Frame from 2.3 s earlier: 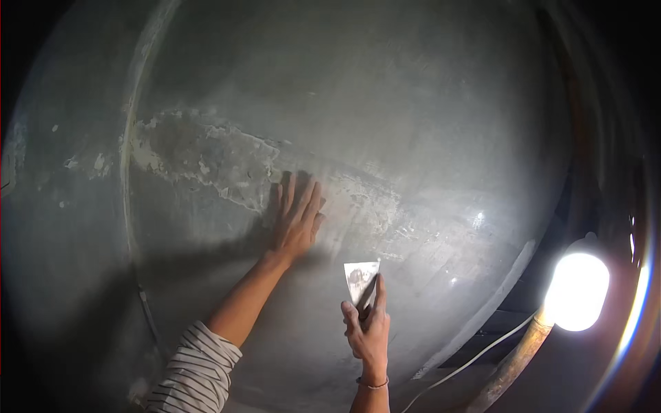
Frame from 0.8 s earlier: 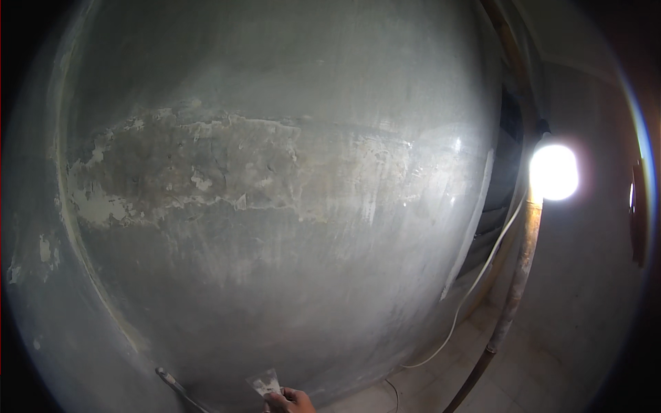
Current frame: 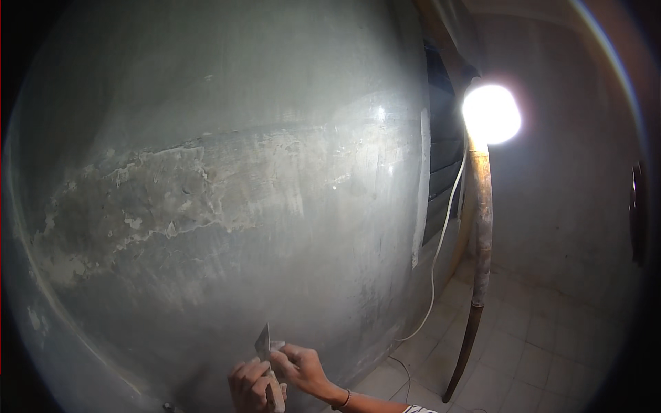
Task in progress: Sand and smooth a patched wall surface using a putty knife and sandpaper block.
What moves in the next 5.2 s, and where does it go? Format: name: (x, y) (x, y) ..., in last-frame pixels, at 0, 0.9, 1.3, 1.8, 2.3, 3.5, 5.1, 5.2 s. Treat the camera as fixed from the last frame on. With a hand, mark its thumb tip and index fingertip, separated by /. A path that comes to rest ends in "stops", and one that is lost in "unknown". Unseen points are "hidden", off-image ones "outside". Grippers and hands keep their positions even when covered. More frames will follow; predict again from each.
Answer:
putty knife with wooden handle: (268, 367) (245, 158) (250, 165) (251, 160) (247, 162) (251, 158) (243, 162) (244, 159)
folded sandpaper piece: (277, 346) (318, 134) (315, 129) (312, 141) (316, 137) (313, 141) (304, 146) (305, 139)
left hand: (275, 377)/(265, 362) (239, 165)/(227, 156) (243, 176)/(228, 162) (245, 168)/(230, 158) (240, 170)/(226, 160) (246, 164)/(232, 156) (237, 169)/(222, 158) (238, 168)/(224, 156)
right hand: (272, 355)/(275, 357) (303, 156)/(323, 129) (310, 151)/(312, 131) (307, 159)/(299, 142) (315, 146)/(309, 130) (306, 161)/(304, 137) (298, 158)/(295, 136) (296, 157)/(293, 135)

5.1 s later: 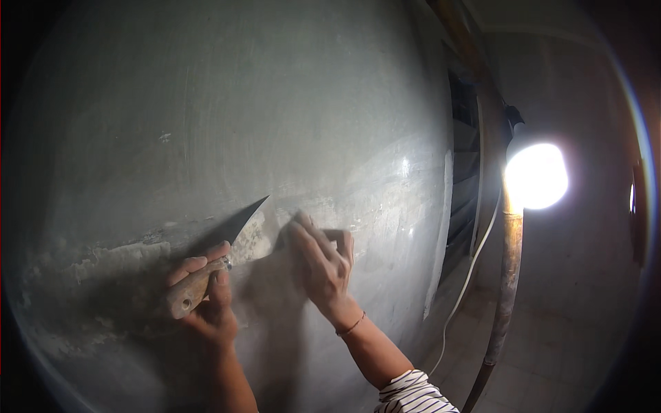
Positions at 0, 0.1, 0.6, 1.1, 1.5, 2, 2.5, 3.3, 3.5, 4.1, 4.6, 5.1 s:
putty knife with wooden handle: (226, 262) (228, 260) (236, 262) (233, 262) (228, 265) (227, 260) (227, 266) (236, 270) (234, 277) (229, 279) (228, 287) (227, 289)
folded sandpaper piece: (310, 223) (311, 214) (321, 203) (320, 212) (323, 208) (320, 223) (325, 236) (322, 237) (323, 243) (308, 238) stops
left hand: (219, 271)/(197, 258) (221, 271)/(199, 256) (229, 273)/(209, 258) (225, 275)/(206, 259) (219, 276)/(201, 262) (224, 267)/(198, 255) (226, 280)/(199, 266) (237, 285)/(208, 271) (236, 288)/(205, 278) (237, 292)/(200, 281) (228, 297)/(198, 288) (222, 301)/(198, 289)
right hand: (302, 237)/(298, 211) (299, 237)/(295, 209) (312, 226)/(307, 200) (311, 236)/(305, 212) (329, 228)/(327, 207) (309, 240)/(313, 223) (306, 249)/(320, 243) (308, 260)/(302, 249) (313, 262)/(306, 247) (299, 261)/(289, 240) (300, 261)/(294, 237) (298, 259)/(289, 233)

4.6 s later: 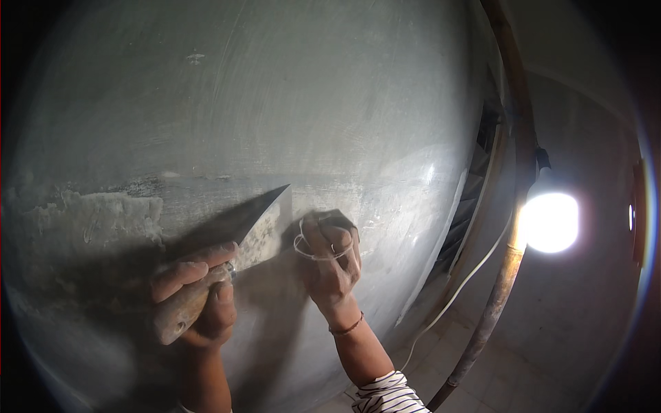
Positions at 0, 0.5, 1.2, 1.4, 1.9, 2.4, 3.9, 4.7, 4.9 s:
putty knife with wooden handle: (227, 271) (224, 273) (222, 274) (230, 269) (227, 272) (236, 266) (284, 258) (302, 259) (305, 259)
folded sandpaper piece: (328, 225) (325, 222) (320, 245) (338, 207) (337, 213) (352, 185) (390, 198) (356, 240) (376, 200)
left hand: (224, 283)/(189, 267) (215, 286)/(187, 267) (210, 288)/(181, 269) (217, 282)/(194, 265) (215, 283)/(187, 266) (224, 282)/(198, 258) (273, 269)/(251, 250) (290, 271)/(272, 257) (294, 268)/(275, 255)
right hand: (304, 249)/(308, 221) (303, 245)/(305, 216) (305, 259)/(305, 234) (323, 231)/(324, 205) (311, 229)/(317, 203) (328, 210)/(336, 179) (371, 204)/(376, 187) (340, 250)/(344, 230) (357, 212)/(364, 189)

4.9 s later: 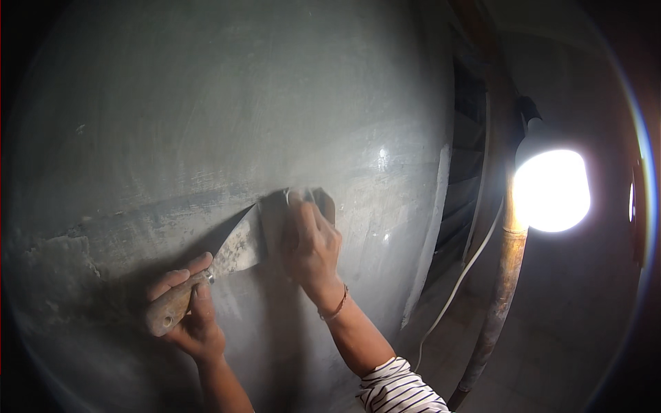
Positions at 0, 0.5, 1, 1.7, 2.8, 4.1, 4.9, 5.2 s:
putty knife with wooden handle: (209, 275) (219, 268) (207, 273) (211, 278) (222, 272) (236, 269) (240, 273) (245, 270)
folded sandpaper piece: (312, 201) (339, 204) (313, 214) (318, 191) (316, 229) (337, 218) (355, 211) (360, 201)
left hand: (196, 284)/(178, 272) (208, 277)/(192, 263) (194, 282)/(180, 269) (198, 286)/(183, 276) (211, 282)/(195, 269) (228, 278)/(211, 269) (235, 279)/(218, 267) (242, 279)/(225, 269)
right hand: (296, 218)/(292, 191) (325, 217)/(326, 196) (305, 228)/(299, 211) (302, 210)/(304, 183) (299, 235)/(299, 223) (322, 224)/(323, 221) (336, 218)/(335, 216) (344, 202)/(346, 200)

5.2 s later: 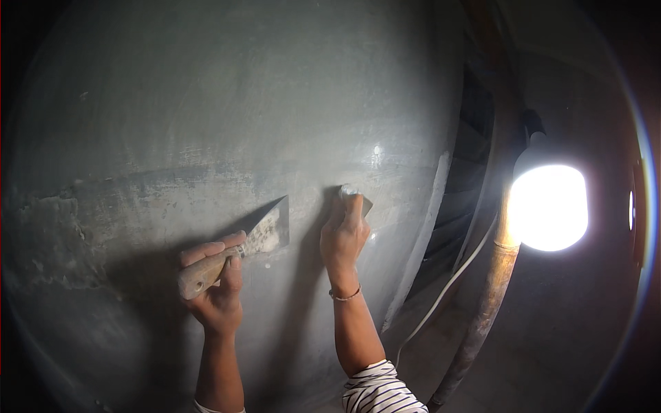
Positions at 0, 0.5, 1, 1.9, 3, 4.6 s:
putty knife with wooden handle: (238, 252) (243, 250) (236, 245) (180, 374) (132, 412) (83, 327)
folded sandpaper piece: (355, 199) (374, 166) (320, 250) (308, 374) (236, 395) (190, 296)
left hand: (233, 261)/(217, 249) (237, 258)/(223, 245) (233, 251)/(220, 239) (177, 390)/(159, 379) outside (81, 335)/(78, 320)
right hand: (339, 198)/(342, 196) (354, 173)/(356, 168) (305, 256)/(311, 256) (321, 368)/(320, 371) (250, 399)/(232, 386) (164, 313)/(180, 280)

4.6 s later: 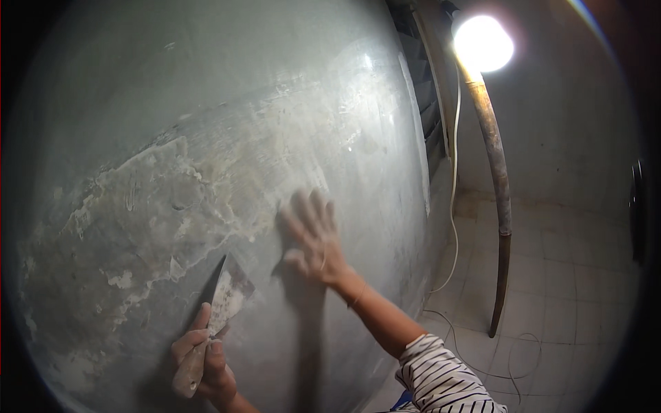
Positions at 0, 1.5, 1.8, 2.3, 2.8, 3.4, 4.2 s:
putty knife with wooden handle: (210, 333) (258, 291) (271, 281) (281, 274) (280, 271) (288, 260) (293, 257)
folded sandpaper piece: (302, 214) (343, 156) (348, 161) (335, 216) (334, 228) (338, 224) (337, 163)
left hand: (214, 343)/(198, 332) (252, 297)/(239, 287) (272, 290)/(257, 279) (285, 280)/(272, 273) (282, 277)/(271, 269) (288, 266)/(278, 257) (296, 262)/(284, 254)
right hand: (282, 254)/(285, 207) (305, 262)/(323, 221) (323, 195)/(345, 158) (316, 235)/(334, 198) (318, 248)/(331, 214) (325, 237)/(330, 209) (326, 195)/(327, 161)

